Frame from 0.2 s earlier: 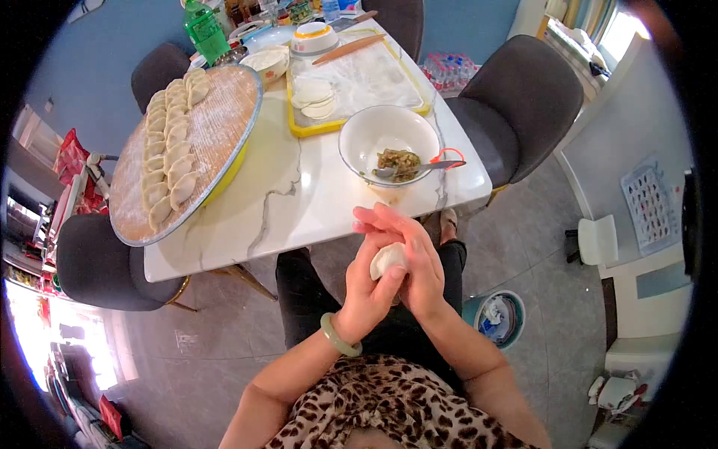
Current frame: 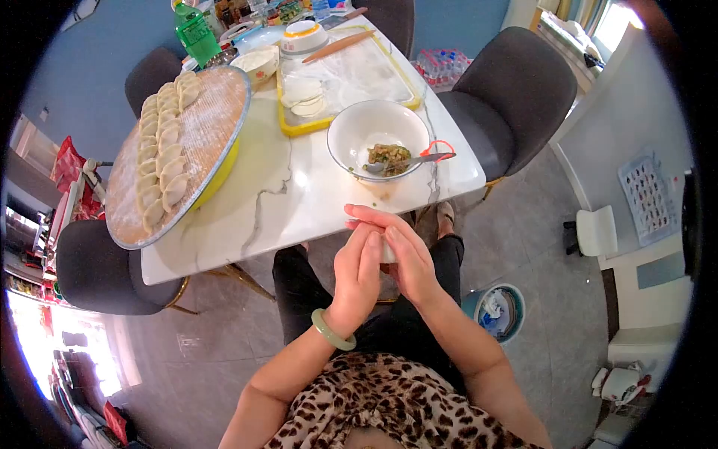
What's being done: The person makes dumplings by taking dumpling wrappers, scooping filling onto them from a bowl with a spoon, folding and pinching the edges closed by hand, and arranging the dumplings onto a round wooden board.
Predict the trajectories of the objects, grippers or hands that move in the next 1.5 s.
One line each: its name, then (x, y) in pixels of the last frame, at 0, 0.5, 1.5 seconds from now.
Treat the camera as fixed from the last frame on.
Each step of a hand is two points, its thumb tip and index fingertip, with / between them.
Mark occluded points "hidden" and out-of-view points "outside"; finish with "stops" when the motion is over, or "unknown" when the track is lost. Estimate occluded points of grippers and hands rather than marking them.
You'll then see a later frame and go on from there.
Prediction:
white dumpling: (387, 251) (380, 274) (364, 249)
left hand: (365, 218)/(378, 215) (358, 236)/(372, 246) (336, 215)/(367, 230)
right hand: (382, 211)/(349, 192) (368, 235)/(347, 230) (378, 227)/(367, 210)

